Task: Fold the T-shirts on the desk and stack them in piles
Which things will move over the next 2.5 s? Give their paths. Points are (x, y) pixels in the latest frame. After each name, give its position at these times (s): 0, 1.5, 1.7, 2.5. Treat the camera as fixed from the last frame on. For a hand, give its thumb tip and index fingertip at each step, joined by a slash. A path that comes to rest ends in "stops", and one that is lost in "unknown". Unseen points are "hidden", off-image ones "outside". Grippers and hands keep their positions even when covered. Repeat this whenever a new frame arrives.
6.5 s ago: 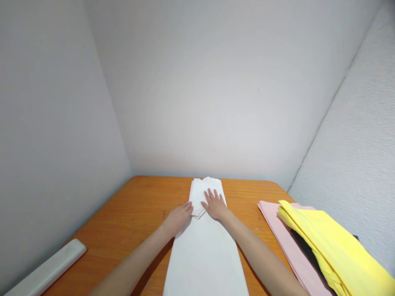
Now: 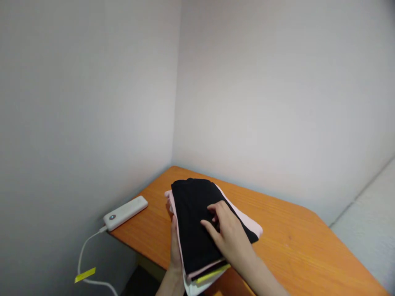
white T-shirt: (197, 288) (165, 231) (167, 230) (171, 227)
yellow T-shirt: (211, 275) hidden hidden (185, 229)
pink T-shirt: (246, 220) (175, 198) (175, 203) hidden
black T-shirt with white logo: (201, 220) (231, 202) (219, 220) hidden
left hand: (179, 217)/(197, 210) (167, 198)/(171, 188) unknown
right hand: (207, 224)/(207, 216) (223, 150)/(225, 153) (184, 181)/(186, 182) unknown

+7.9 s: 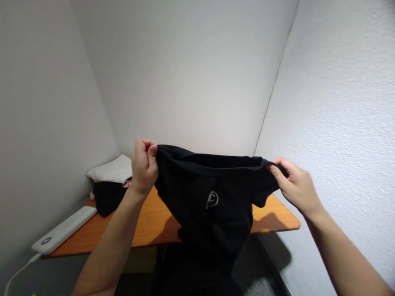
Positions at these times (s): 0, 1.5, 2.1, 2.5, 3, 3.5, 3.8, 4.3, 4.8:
black T-shirt with white logo: (213, 218) (197, 196) (192, 197) (192, 197) (192, 197) (195, 204) (195, 206) (195, 206) (191, 197)
left hand: (160, 147)/(159, 150) (147, 165)/(138, 168) (177, 181)/(175, 175) unknown

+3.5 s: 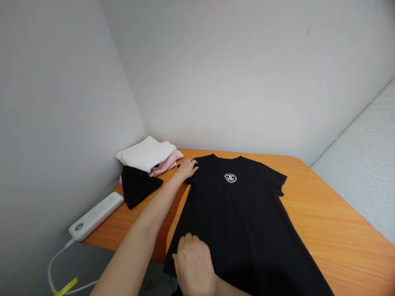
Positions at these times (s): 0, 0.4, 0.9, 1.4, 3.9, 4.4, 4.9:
black T-shirt with white logo: (238, 222) (235, 222) (233, 217) (229, 206) (214, 218) (216, 219) (217, 214)
left hand: (198, 167)/(197, 164) (197, 162)/(195, 158) (201, 151)/(198, 150) (202, 160)/(203, 157) (195, 259)/(195, 251) unknown
right hand: (179, 253)/(182, 249) (169, 281)/(177, 255) unknown

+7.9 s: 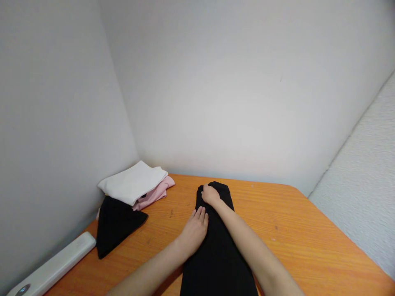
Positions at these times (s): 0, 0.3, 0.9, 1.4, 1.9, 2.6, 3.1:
black T-shirt with white logo: (216, 243) (213, 246) (216, 259) (216, 259) (216, 259) outside (224, 275)
left hand: (202, 224)/(208, 216) (201, 224)/(207, 216) (201, 225)/(207, 215) (181, 247)/(193, 234) outside outside/(181, 289) (212, 275)/(210, 245)
right hand: (201, 192)/(204, 190) (199, 187)/(200, 189) (199, 201)/(198, 191) (230, 249)/(223, 225) outside outside (236, 286)/(239, 257)

